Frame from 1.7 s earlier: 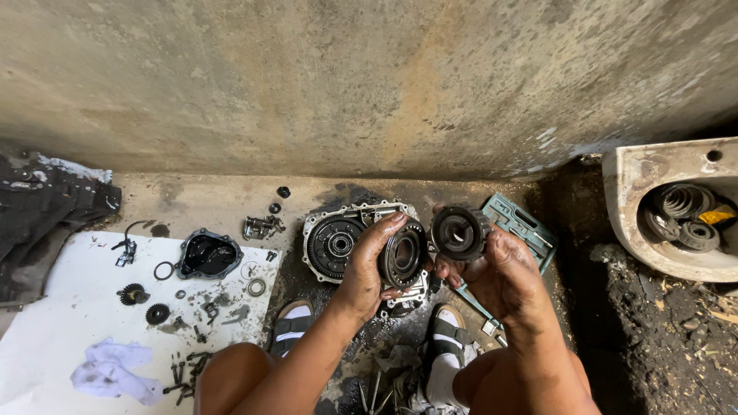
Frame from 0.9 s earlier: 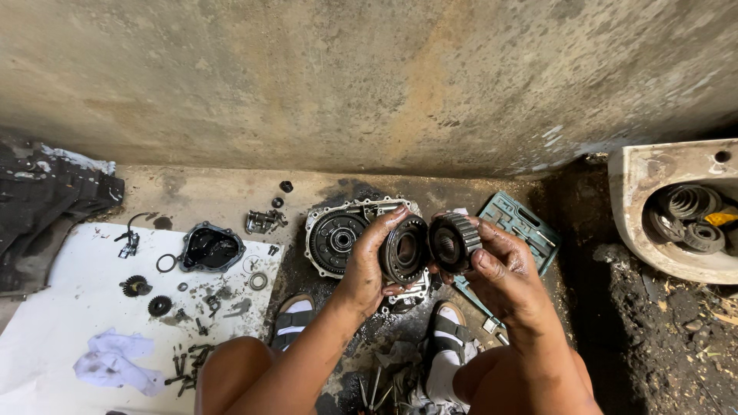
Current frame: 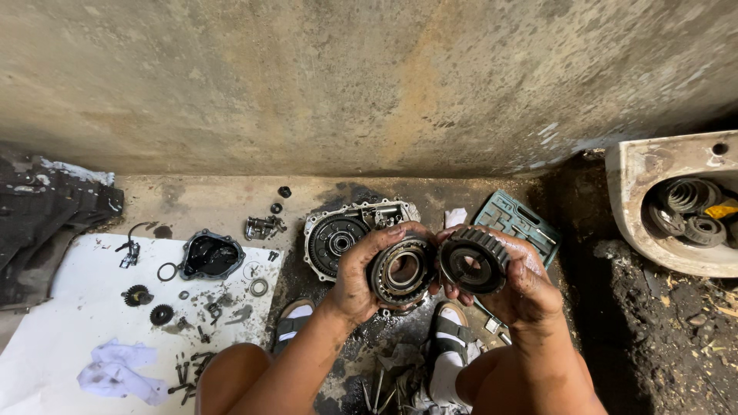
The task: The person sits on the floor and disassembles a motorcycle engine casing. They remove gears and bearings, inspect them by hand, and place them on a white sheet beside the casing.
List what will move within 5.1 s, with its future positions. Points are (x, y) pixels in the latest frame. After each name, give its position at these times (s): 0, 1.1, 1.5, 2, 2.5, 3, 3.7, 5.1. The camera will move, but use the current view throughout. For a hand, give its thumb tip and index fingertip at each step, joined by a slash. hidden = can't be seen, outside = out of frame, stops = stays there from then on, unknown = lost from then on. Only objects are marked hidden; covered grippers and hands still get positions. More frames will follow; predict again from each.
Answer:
splined steel synchronizer hub: (473, 263) (418, 261) (415, 266) (414, 269) (412, 266) (410, 275) (411, 264) (419, 251)
grooved steel synchronizer sleeve ring: (402, 269) (401, 258) (397, 263) (397, 266) (403, 263) (405, 270) (396, 259) (405, 253)
left hand: (391, 229)/(432, 238) (392, 229)/(409, 220) (391, 229)/(410, 219) (396, 233)/(417, 227) (391, 223)/(420, 227) (393, 230)/(432, 233) (376, 217)/(411, 225) (380, 229)/(391, 245)
right hand: (520, 267)/(446, 239) (404, 294)/(440, 229) (401, 300)/(433, 234) (403, 307)/(434, 239) (399, 311)/(423, 232) (400, 315)/(434, 243) (405, 297)/(430, 234) (415, 258)/(425, 225)

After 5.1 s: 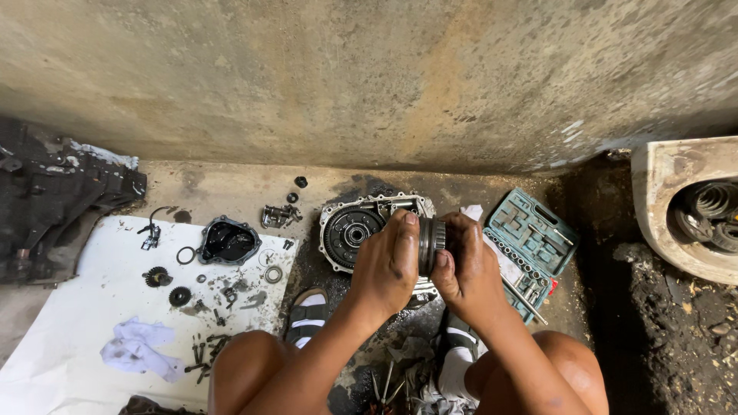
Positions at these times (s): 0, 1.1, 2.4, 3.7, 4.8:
splined steel synchronizer hub: (439, 244) (449, 252) (486, 235) (475, 240) (461, 250)
grooved steel synchronizer sleeve ring: (426, 246) (435, 251) (481, 235) (467, 241) (453, 250)
dark helical gear: hidden hidden (430, 251) (429, 246) (417, 231)
left hand: (402, 220)/(411, 237) (410, 221)/(434, 226) (412, 207)/(449, 257) (409, 207)/(443, 243) (393, 203)/(423, 214)
right hand: (436, 251)/(446, 219) (421, 281)/(450, 218) (469, 255)/(486, 212) (458, 267)/(481, 216) (441, 283)/(464, 220)

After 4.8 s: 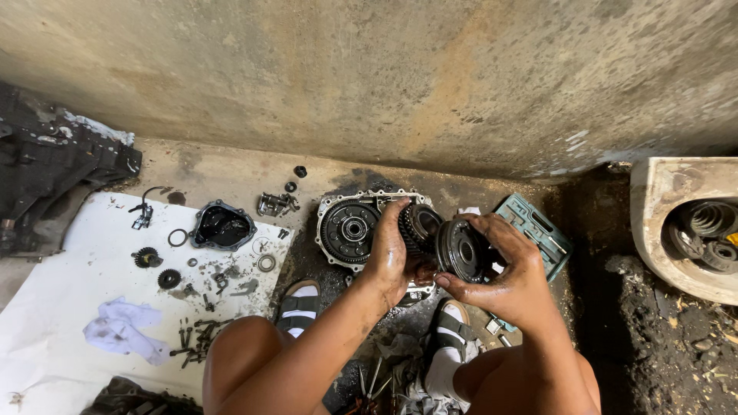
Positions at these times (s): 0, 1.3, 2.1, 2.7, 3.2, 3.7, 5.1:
splined steel synchronizer hub: (465, 251) (456, 260) (512, 237) (469, 270) (500, 256) (514, 256) (514, 256)
grooved steel synchronizer sleeve ring: (457, 251) (452, 259) (508, 237) (464, 268) (494, 255) (508, 256) (508, 256)
dark helical gear: (421, 229) (425, 241) (434, 245) (429, 248) (441, 254) (451, 260) (451, 262)
left hand: (399, 200)/(427, 213) (420, 209)/(452, 223) (411, 205)/(443, 215) (419, 210)/(451, 225) (420, 214)/(452, 229) (434, 234)/(466, 233) (440, 253)/(477, 243)
right hand: (443, 283)/(470, 221) (429, 283)/(471, 219) (476, 251)/(528, 205) (439, 298)/(484, 231) (468, 275)/(513, 218) (480, 279)/(538, 214) (482, 275)/(532, 216)

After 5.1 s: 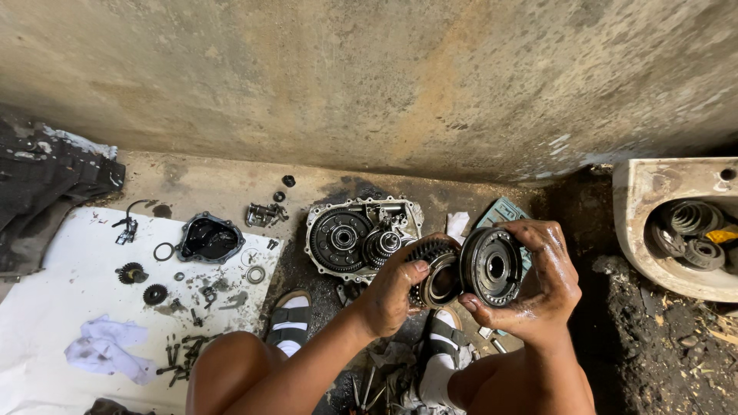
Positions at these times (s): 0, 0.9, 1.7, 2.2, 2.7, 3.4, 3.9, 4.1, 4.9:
splined steel synchronizer hub: (495, 267) (527, 255) (524, 253) (520, 254) (515, 259) (455, 294) (449, 284) (451, 275) (433, 257)
grooved steel synchronizer sleeve ring: (489, 267) (520, 254) (519, 252) (514, 253) (510, 259) (451, 291) (445, 283) (446, 275) (425, 258)
dark helical gear: (435, 274) (441, 307) (442, 294) (436, 299) (441, 299) (413, 286) (412, 280) (414, 275) hidden
left hand: (424, 266)/(461, 254) (434, 322)/(468, 295) (439, 301)/(466, 269) (434, 302)/(461, 267) (418, 278)/(462, 273) (407, 256)/(440, 268) (406, 245)/(442, 265) (404, 233)/(449, 264) (399, 226)/(436, 237)
right hand: (464, 287)/(511, 229) (497, 270)/(541, 222) (492, 269)/(540, 222) (488, 271)/(542, 221) (482, 278)/(536, 221) (423, 318)/(469, 249) (422, 311)/(463, 242) (425, 304)/(459, 239) (405, 287)/(428, 222)

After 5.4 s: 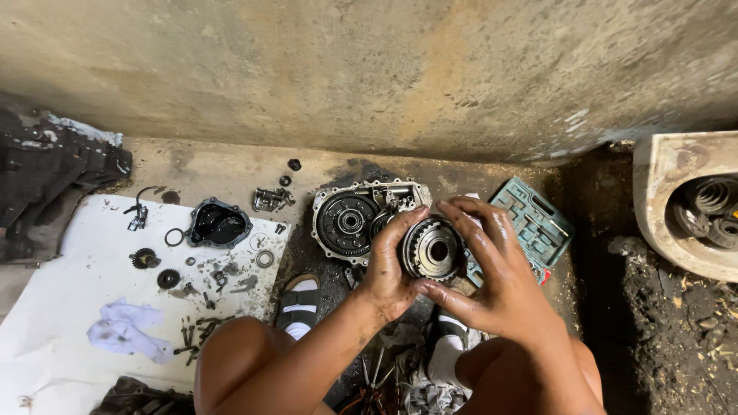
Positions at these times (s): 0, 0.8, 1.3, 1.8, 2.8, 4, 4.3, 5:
splined steel synchronizer hub: (436, 250) (488, 240) (518, 219) (529, 257) (466, 265) (468, 260) (459, 270) (470, 268)
grooved steel synchronizer sleeve ring: (429, 249) (428, 246) (427, 256) (432, 264) (418, 249) (415, 247) (422, 252) (431, 254)
left hand: (413, 209)/(438, 212) (405, 212)/(437, 221) (404, 209)/(463, 239) (418, 214)/(462, 253) (396, 209)/(426, 214) (387, 210)/(414, 219) (393, 212)/(420, 226) (405, 209)/(437, 237)
right hand: (423, 292)/(445, 211) (486, 263)/(502, 210) (549, 199)/(500, 195) (501, 265)/(506, 217) (432, 282)/(426, 255) (421, 291)/(454, 214) (419, 297)/(451, 218) (431, 298)/(457, 214)

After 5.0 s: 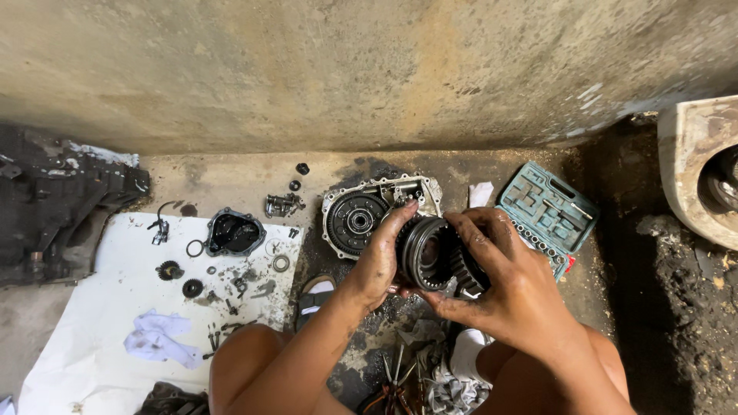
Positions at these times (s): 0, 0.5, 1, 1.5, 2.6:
left hand: (401, 208)/(439, 234) (409, 210)/(444, 238) (409, 225)/(418, 202) (390, 207)/(420, 205) (414, 211)/(439, 242)
right hand: (430, 301)/(451, 211) (432, 306)/(447, 218) (421, 282)/(458, 220) (436, 302)/(461, 217) (430, 311)/(440, 223)

